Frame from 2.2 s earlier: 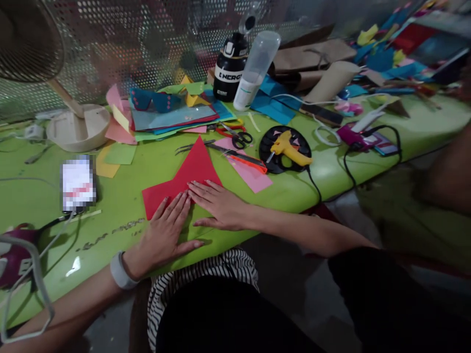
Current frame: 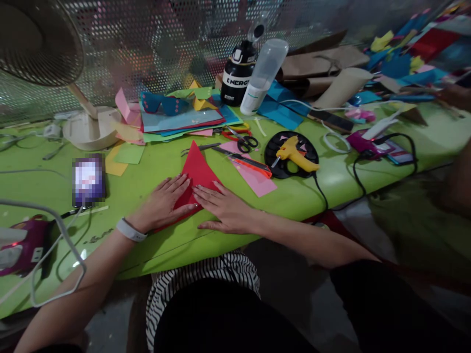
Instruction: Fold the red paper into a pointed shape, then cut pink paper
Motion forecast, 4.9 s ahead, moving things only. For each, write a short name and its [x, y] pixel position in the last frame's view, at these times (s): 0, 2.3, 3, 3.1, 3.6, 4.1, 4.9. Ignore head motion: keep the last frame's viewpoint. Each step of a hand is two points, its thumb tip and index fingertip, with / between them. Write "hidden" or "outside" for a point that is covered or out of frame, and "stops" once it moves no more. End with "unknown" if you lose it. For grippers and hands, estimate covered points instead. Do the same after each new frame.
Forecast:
left hand: [196, 208]/[193, 181] [213, 215]/[198, 183] [214, 218]/[199, 185] [214, 218]/[200, 185] [213, 216]/[200, 188] [204, 214]/[195, 187] [201, 207]/[196, 182]
right hand: [199, 230]/[191, 198] [134, 200]/[124, 194] [109, 217]/[97, 203] [111, 219]/[97, 205] [122, 204]/[115, 188] [195, 191]/[185, 179] [210, 179]/[210, 170]

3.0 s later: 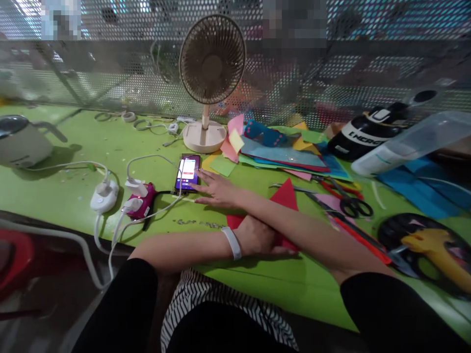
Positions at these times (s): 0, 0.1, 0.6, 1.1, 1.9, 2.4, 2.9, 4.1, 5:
left hand: [296, 258]/[285, 215] [297, 259]/[287, 216] [296, 256]/[286, 218] [286, 248]/[280, 215] [287, 239]/[284, 211] [286, 239]/[284, 211] [286, 238]/[287, 212] [284, 235]/[285, 212] [263, 229]/[275, 214]
right hand: [196, 201]/[189, 185] [196, 203]/[189, 187] [212, 197]/[208, 180] [290, 221]/[277, 203] [303, 216]/[303, 207] [302, 219]/[302, 208] [305, 219]/[304, 209] [290, 247]/[286, 213] [293, 246]/[286, 215]

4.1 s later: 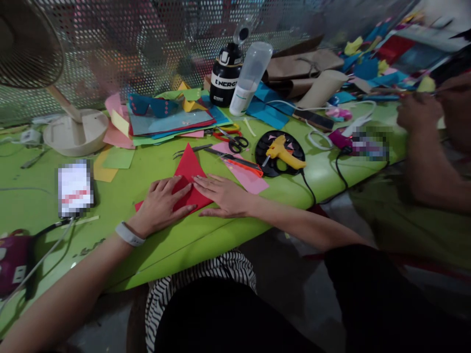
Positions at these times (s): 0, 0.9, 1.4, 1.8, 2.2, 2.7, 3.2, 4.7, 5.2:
left hand: [194, 208]/[192, 186] [176, 213]/[184, 192] [173, 209]/[184, 191] [174, 208]/[184, 191] [185, 226]/[196, 208] [191, 242]/[197, 207] [174, 259]/[182, 218] [171, 234]/[164, 223] [212, 205]/[209, 202]
right hand: [200, 216]/[190, 186] [204, 212]/[192, 188] [203, 204]/[191, 187] [202, 205]/[191, 187] [205, 202]/[190, 187] [195, 232]/[187, 197] [217, 233]/[208, 192] [203, 208]/[221, 203] [206, 212]/[219, 206]

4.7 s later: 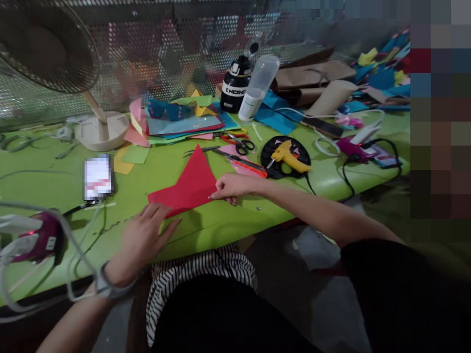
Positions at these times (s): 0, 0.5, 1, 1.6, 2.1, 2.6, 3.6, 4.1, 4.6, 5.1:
red folded paper: [191, 185] [190, 186] [196, 184] [193, 181] [191, 186] [170, 189] [177, 182] stops
orange utility knife: [245, 165] [245, 165] [245, 165] [245, 165] [245, 165] [245, 165] [230, 161] [222, 171] [225, 178] [225, 181]
left hand: [177, 219]/[171, 212] [216, 199]/[213, 196] [200, 201]/[198, 196] [203, 203]/[192, 201] [169, 217]/[156, 212] [149, 198]/[140, 198] [189, 208]/[188, 180] [187, 210]/[187, 180] [185, 207]/[194, 189] [185, 207]/[193, 191]
right hand: [208, 202]/[224, 198] [210, 206]/[223, 201] [209, 204]/[223, 199] [206, 205]/[223, 197] [209, 203]/[225, 199] [192, 199]/[207, 193] [239, 162]/[235, 158] [231, 171]/[223, 168] [226, 182]/[221, 178] [228, 183]/[219, 179]

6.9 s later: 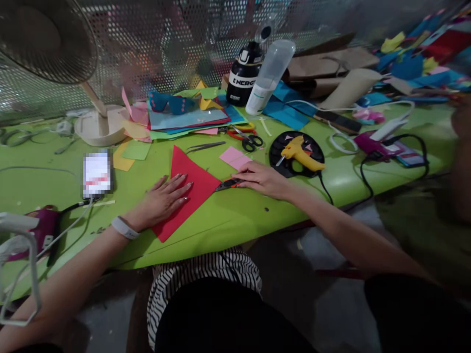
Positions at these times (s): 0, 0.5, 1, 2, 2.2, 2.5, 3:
orange utility knife: [233, 183] [228, 187] [226, 195] [211, 212] [202, 218] [191, 229] [254, 160]
left hand: [185, 200]/[192, 184] [185, 200]/[192, 185] [186, 201]/[193, 185] [187, 202]/[194, 187] [187, 203]/[194, 187] [187, 202]/[194, 187] [184, 211]/[197, 189]
right hand: [239, 185]/[228, 178] [234, 190]/[225, 183] [233, 196]/[223, 189] [218, 212]/[208, 206] [211, 218]/[202, 212] [202, 229]/[193, 222] [256, 165]/[252, 157]

